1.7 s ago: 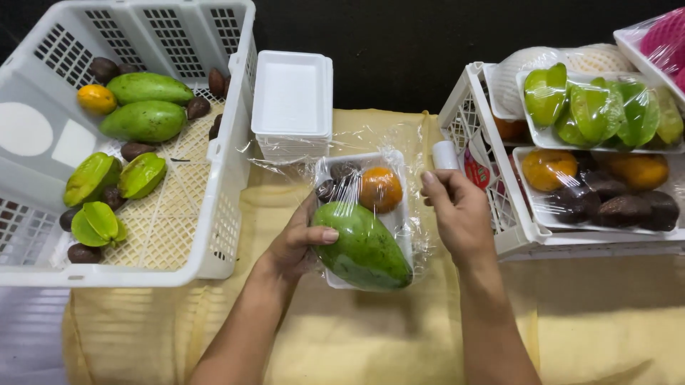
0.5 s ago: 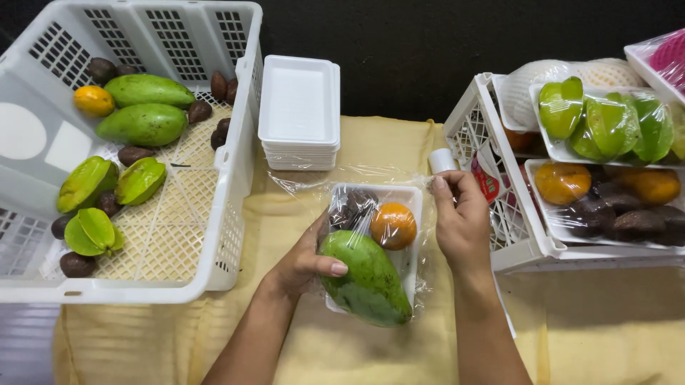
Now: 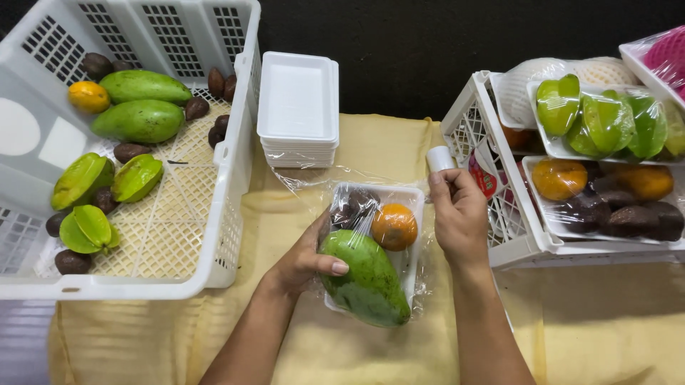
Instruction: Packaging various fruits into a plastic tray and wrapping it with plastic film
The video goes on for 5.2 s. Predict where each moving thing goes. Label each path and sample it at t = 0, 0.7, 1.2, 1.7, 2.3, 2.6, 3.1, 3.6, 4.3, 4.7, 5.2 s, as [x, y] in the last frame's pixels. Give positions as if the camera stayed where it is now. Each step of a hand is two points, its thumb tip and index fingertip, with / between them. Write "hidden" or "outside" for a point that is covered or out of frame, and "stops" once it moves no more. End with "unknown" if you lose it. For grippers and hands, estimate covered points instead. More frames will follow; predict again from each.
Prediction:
white tray of mango, orange and dark fruits in cling film: [372, 250] [368, 240] [369, 238] [367, 233] [365, 230] [361, 232] [356, 221] [356, 220] [382, 271] [386, 274] [388, 279]
left hand: [347, 272]/[361, 199] [340, 262]/[352, 197] [329, 250]/[347, 198] [325, 239]/[351, 201] [326, 248]/[344, 210] [321, 249]/[336, 197] [319, 236]/[326, 186] [322, 235]/[324, 190] [350, 290]/[377, 218] [351, 300]/[383, 227] [357, 301]/[389, 231]
right hand: [437, 174]/[430, 183] [424, 204]/[415, 221] [418, 203]/[401, 217] [395, 223]/[399, 207] [420, 245]/[405, 248] [411, 250]/[405, 258] [424, 274]/[401, 250] [427, 269]/[412, 274] [450, 216]/[441, 222] [458, 212]/[453, 221] [465, 210]/[459, 209]

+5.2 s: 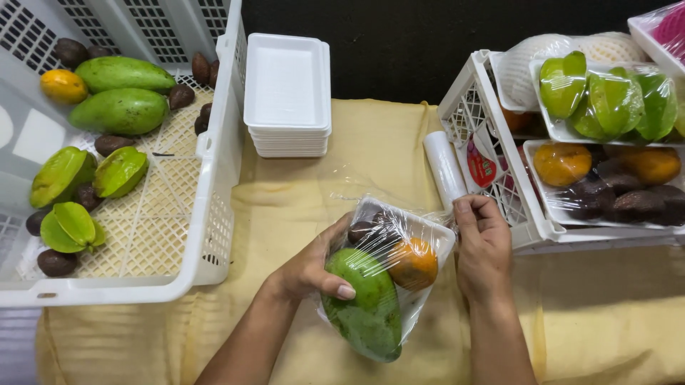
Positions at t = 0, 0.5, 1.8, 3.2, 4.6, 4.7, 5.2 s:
white tray of mango, orange and dark fruits in cling film: [385, 274] [383, 275] [386, 286] [385, 284] [381, 275] [382, 274] [376, 255]
left hand: [353, 299]/[385, 224] [361, 304]/[388, 221] [350, 309]/[391, 231] [336, 295]/[382, 219] [334, 294]/[372, 211] [336, 291]/[370, 211] [334, 261]/[356, 203]
right hand: [464, 200]/[459, 198] [442, 216]/[441, 225] [432, 217]/[430, 211] [467, 251]/[452, 234] [456, 220]/[442, 228] [440, 222]/[429, 227] [397, 253]/[392, 243]

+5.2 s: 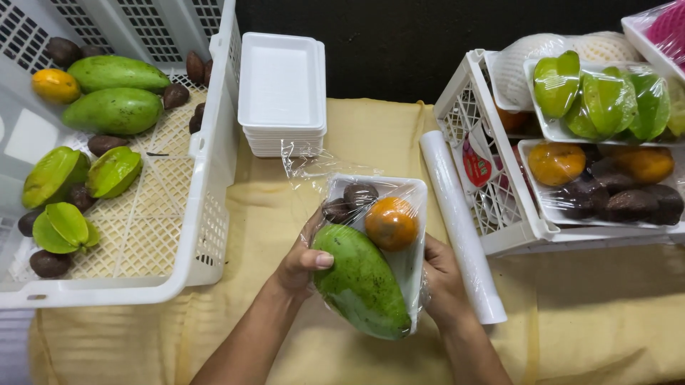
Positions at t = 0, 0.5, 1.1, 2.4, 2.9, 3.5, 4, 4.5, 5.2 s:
white tray of mango, orange and dark fruits in cling film: [371, 253] [364, 239] [363, 232] [377, 294] [358, 211] [340, 208] [344, 222] [349, 227] [353, 228]
left hand: [329, 260]/[351, 201] [325, 251]/[340, 192] [319, 244]/[337, 191] [363, 257]/[385, 225] [346, 202]/[355, 175] [311, 210]/[336, 176] [321, 228]/[344, 190] [335, 238]/[346, 185] [342, 243]/[348, 187]
right hand: [392, 252]/[387, 241] [425, 257]/[421, 255] [393, 264]/[395, 258] [401, 213]/[379, 228] [421, 212]/[425, 208] [428, 213]/[423, 221] [419, 209]/[424, 193] [398, 217]/[391, 215] [435, 208]/[417, 221]

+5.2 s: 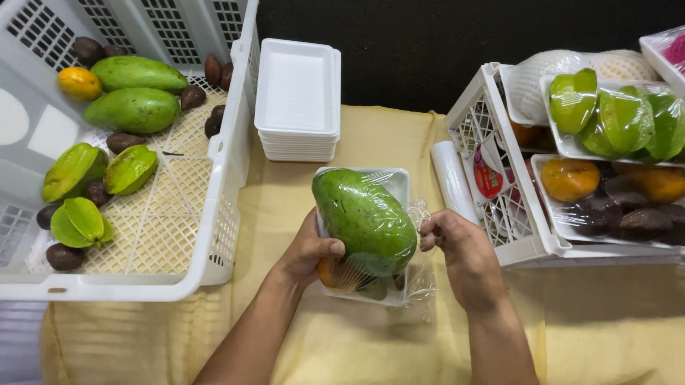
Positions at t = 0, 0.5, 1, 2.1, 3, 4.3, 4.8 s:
white tray of mango, orange and dark fruits in cling film: [364, 235] [366, 234] [367, 236] [377, 240] [374, 251] [369, 245] [351, 229]
left hand: [354, 250]/[360, 195] [363, 249]/[363, 197] [367, 257]/[366, 202] [378, 263]/[375, 207] [357, 274]/[373, 213] [344, 248]/[361, 200] [315, 232]/[336, 194]
right hand: [446, 219]/[427, 232] [455, 212]/[438, 219] [458, 199]/[440, 206] [471, 208]/[469, 193] [463, 204]/[427, 209] [418, 223]/[416, 206] [410, 268]/[409, 272]

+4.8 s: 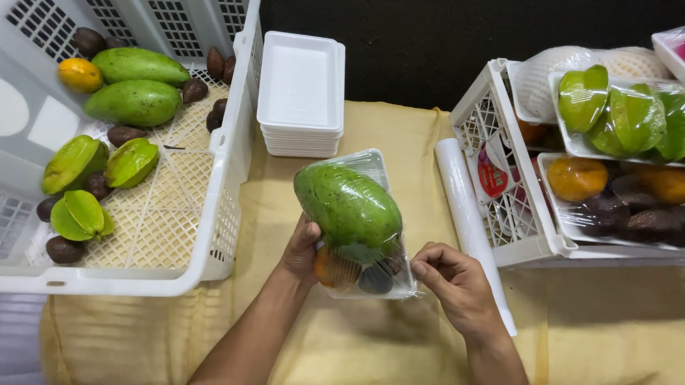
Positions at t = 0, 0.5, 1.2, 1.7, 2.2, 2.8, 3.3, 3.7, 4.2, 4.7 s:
white tray of mango, orange and dark fruits in cling film: [355, 226] [355, 227] [355, 228] [359, 234] [363, 233] [370, 239] [358, 222] [358, 221] [358, 221] [350, 218]
left hand: [319, 228]/[340, 190] [320, 231]/[345, 192] [322, 236]/[346, 198] [329, 242]/[354, 202] [336, 242]/[360, 202] [345, 236]/[355, 193] [321, 215]/[353, 191] [325, 204]/[353, 185] [324, 202]/[354, 187] [313, 198]/[346, 180]
right hand: [414, 266]/[413, 270] [423, 266]/[412, 257] [431, 264]/[427, 260] [432, 245]/[427, 247] [435, 235]/[429, 254] [399, 240]/[380, 235] [436, 259]/[439, 241] [422, 279]/[421, 270] [426, 278]/[427, 270] [437, 296]/[447, 262]

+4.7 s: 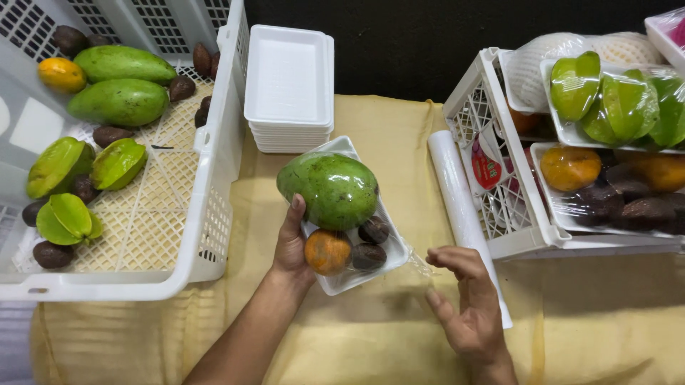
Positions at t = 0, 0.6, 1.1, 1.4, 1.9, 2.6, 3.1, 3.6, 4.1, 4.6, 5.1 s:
white tray of mango, orange and dark fruits in cling film: [340, 215] [340, 214] [338, 212] [344, 218] [359, 232] [360, 230] [362, 233] [366, 235] [384, 234] [404, 231] [461, 244]
left hand: [301, 196]/[336, 176] [298, 205]/[330, 179] [309, 211]/[321, 182] [308, 212]/[341, 187] [326, 227]/[352, 196] [330, 226]/[351, 197] [342, 221]/[356, 197] [290, 199]/[355, 190] [320, 198]/[343, 208] [336, 200]/[366, 182] [381, 227]/[393, 189]
right hand: [429, 292]/[439, 257] [407, 275]/[399, 271] [360, 296]/[366, 254] [402, 273]/[392, 252] [407, 245]/[401, 240] [427, 250]/[417, 222] [424, 272]/[394, 245] [433, 253]/[393, 237] [460, 240]/[429, 219] [477, 239]/[449, 214] [549, 254]/[525, 216]

